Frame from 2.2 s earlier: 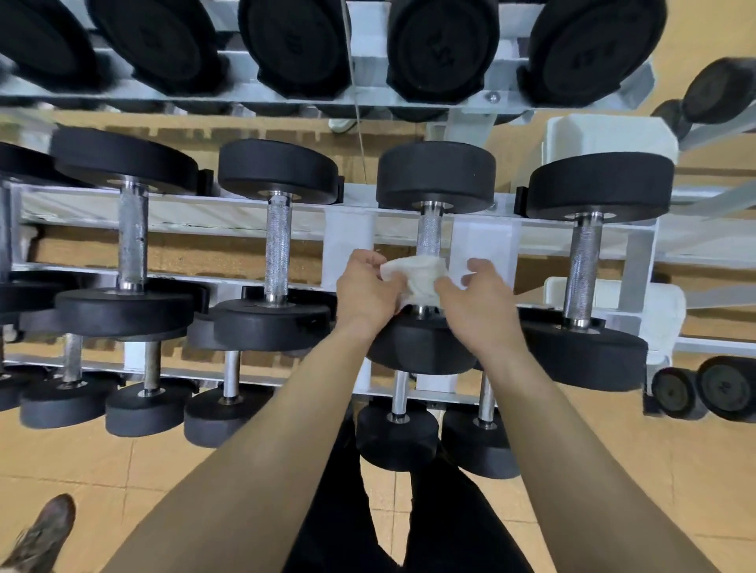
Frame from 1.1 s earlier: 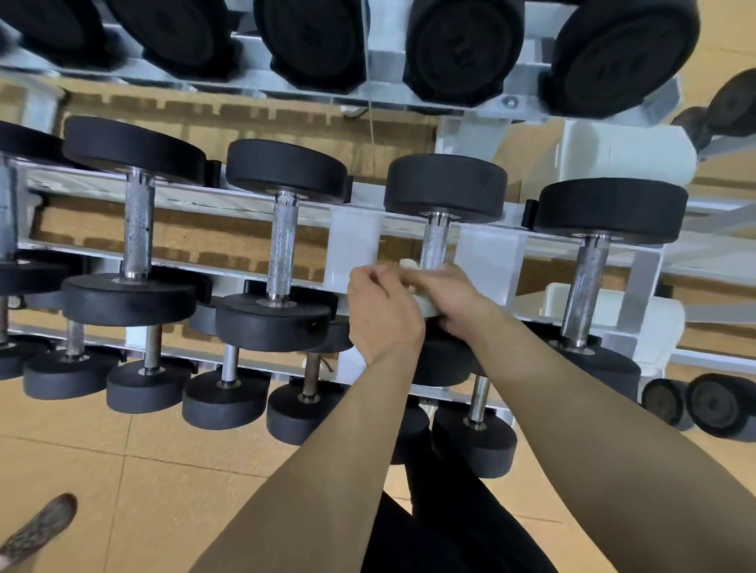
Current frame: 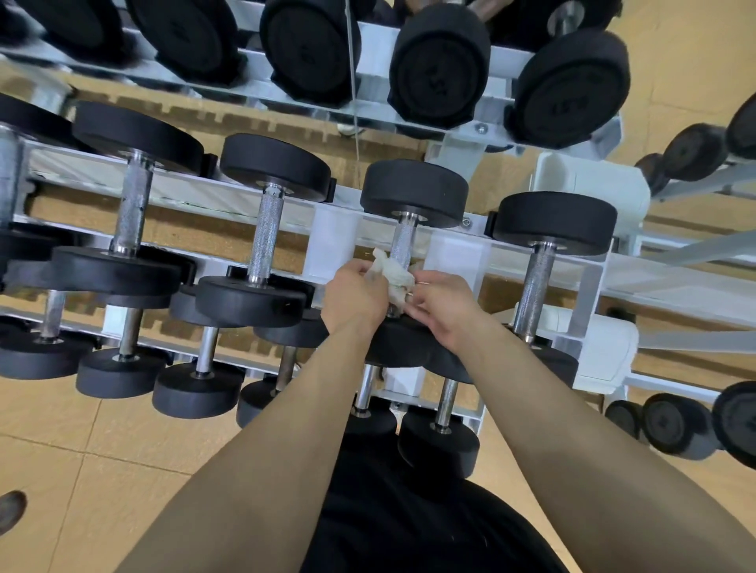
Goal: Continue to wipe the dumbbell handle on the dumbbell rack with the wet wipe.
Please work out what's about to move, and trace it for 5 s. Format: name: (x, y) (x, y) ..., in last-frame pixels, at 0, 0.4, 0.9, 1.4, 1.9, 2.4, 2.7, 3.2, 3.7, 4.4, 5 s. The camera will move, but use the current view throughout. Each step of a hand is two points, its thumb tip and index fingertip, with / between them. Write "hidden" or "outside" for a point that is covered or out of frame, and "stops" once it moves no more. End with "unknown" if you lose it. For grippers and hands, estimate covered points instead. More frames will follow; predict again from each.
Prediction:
white wet wipe: (393, 279) (391, 286) (397, 272) (396, 274) (407, 277) (401, 276) (414, 267) (402, 268) (416, 254) (411, 252) (407, 261)
left hand: (374, 268)/(378, 267) (367, 268)/(371, 279) (372, 259)/(376, 259) (366, 246)/(357, 237) (428, 269)/(415, 264) (420, 258)/(428, 262) (428, 249)/(418, 249) (425, 268)/(434, 275) (444, 229)/(426, 234) (435, 238)/(428, 235) (435, 248)/(427, 246)
right hand: (414, 305)/(399, 283) (400, 292)/(405, 289) (423, 244)/(422, 244) (431, 265)/(426, 262) (455, 290)/(453, 272) (425, 305)/(418, 304) (424, 304)/(414, 308) (424, 301)/(412, 308) stops

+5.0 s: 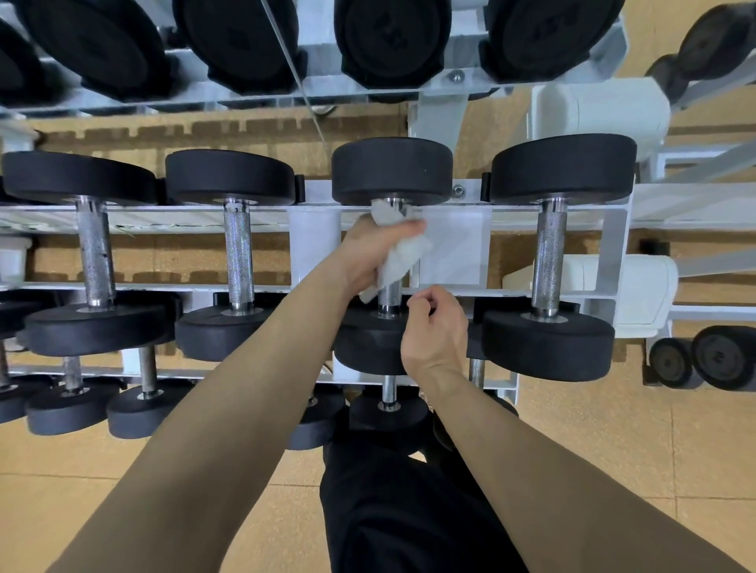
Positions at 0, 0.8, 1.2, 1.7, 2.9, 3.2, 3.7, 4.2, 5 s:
white wet wipe: (397, 252) (400, 261) (400, 267) (393, 274) (365, 282) (377, 292) (386, 298) (392, 295) (385, 295)
left hand: (425, 231)/(416, 229) (424, 249)/(413, 245) (427, 259)/(420, 252) (420, 274)/(422, 269) (353, 299)/(356, 301) (352, 311)/(379, 298) (366, 302)/(371, 295) (365, 296)/(368, 292) (370, 283)/(375, 276)
right hand: (422, 297)/(413, 311) (424, 299)/(410, 310) (423, 298)/(410, 310) (426, 300)/(409, 310) (429, 298)/(427, 284) (410, 288)/(386, 284) (414, 303)/(413, 305) (417, 280)/(414, 289) (381, 234)/(374, 265)

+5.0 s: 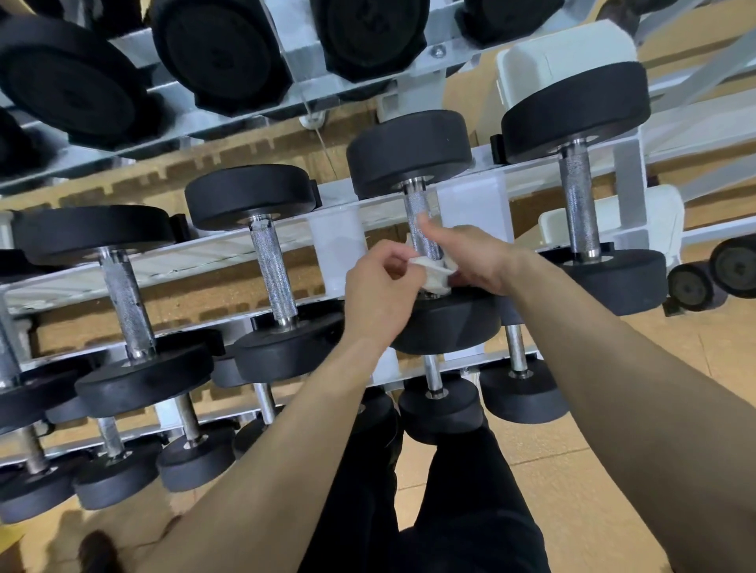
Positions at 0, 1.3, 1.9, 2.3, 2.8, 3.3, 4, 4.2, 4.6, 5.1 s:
white wet wipe: (432, 274) (427, 274) (437, 275) (429, 275) (430, 282) (488, 305) (722, 349) outside outside (713, 250)
left hand: (415, 265)/(419, 257) (410, 273)/(419, 259) (423, 269)/(432, 268) (412, 289)/(419, 270) (429, 286)/(429, 273) (482, 297)/(509, 290) (671, 304)/(721, 249) (728, 307)/outside outside (651, 196)/(649, 190)
right hand: (415, 215)/(411, 249) (441, 238)/(426, 251) (446, 274)/(425, 270) (440, 266)/(443, 248) (447, 278)/(443, 290) (519, 266)/(488, 256) outside/(679, 312) outside/(735, 271) outside outside/(755, 259)

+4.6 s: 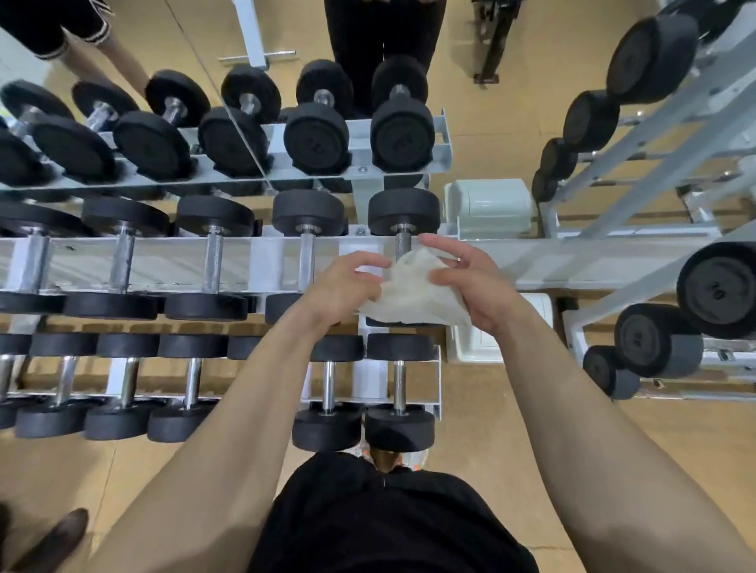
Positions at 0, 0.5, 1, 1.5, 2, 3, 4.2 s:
white wet wipe: (416, 292) (408, 275) (392, 255) (406, 246) (397, 255) (401, 265) (400, 261)
left hand: (377, 292)/(392, 264) (383, 243)/(391, 243) (357, 230)/(360, 231) (366, 236)/(368, 236) (355, 238)/(359, 245) (366, 254)/(374, 256) (366, 254)/(375, 255)
right hand: (428, 283)/(414, 243) (421, 283)/(422, 281) (415, 246)/(419, 241) (436, 228)/(430, 241) (447, 254)/(453, 244) (385, 254)/(382, 268) (386, 251)/(383, 260)

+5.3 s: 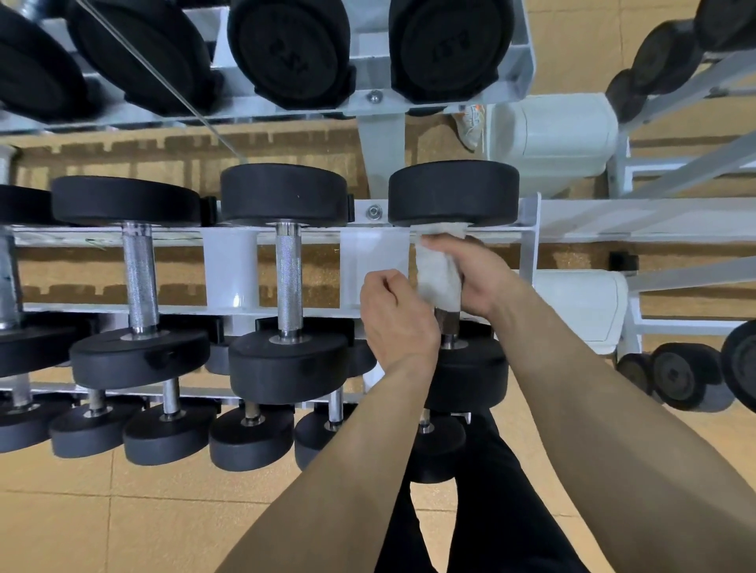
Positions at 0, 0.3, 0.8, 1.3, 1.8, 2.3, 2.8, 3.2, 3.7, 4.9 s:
white wet wipe: (438, 269) (441, 278) (440, 285) (441, 285) (441, 287) (443, 286) (442, 287) (444, 286) (437, 268) (445, 286)
right hand: (415, 243)/(408, 240) (414, 276)/(411, 278) (414, 283)/(415, 281) (419, 285)/(410, 286) (418, 283)/(409, 286) (419, 284)/(410, 285) (416, 292)/(405, 294) (423, 283)/(410, 285) (408, 263)/(422, 264) (421, 284)/(415, 292)

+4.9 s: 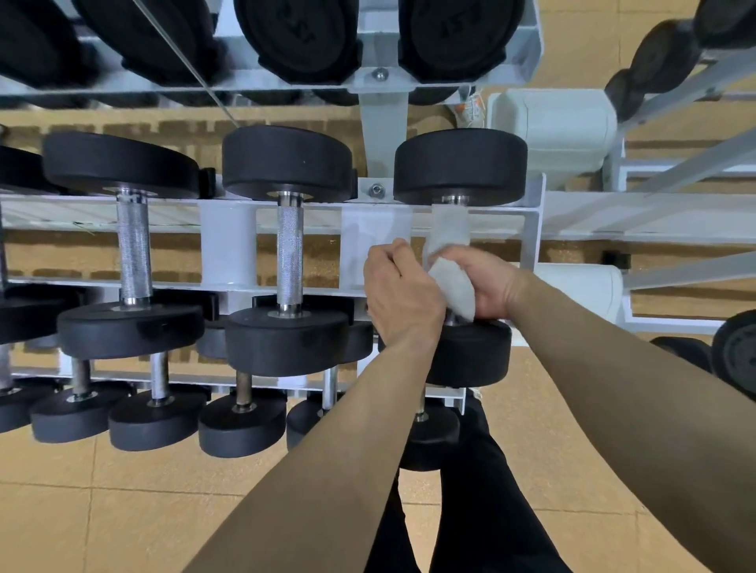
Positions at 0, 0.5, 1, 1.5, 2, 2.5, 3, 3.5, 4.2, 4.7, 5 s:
white wet wipe: (449, 262) (444, 243) (455, 273) (462, 272) (459, 278) (464, 254) (458, 281) (459, 244) (467, 262) (456, 269) (461, 242)
left hand: (392, 243)/(408, 254) (390, 246)/(401, 248) (472, 252)/(457, 255) (500, 228)/(486, 252) (496, 275)/(471, 281) (497, 207)/(481, 217) (492, 261)/(477, 271) (488, 256)/(474, 258) (491, 214)/(466, 225) (502, 235)/(475, 246) (484, 236)/(467, 244)
right hand: (425, 261)/(419, 268) (428, 234)/(445, 223) (503, 282)/(487, 275) (509, 280)/(498, 276) (513, 285)/(498, 280) (511, 284)/(496, 279) (508, 281)/(492, 278) (510, 284)/(494, 278) (512, 284)/(494, 280) stops

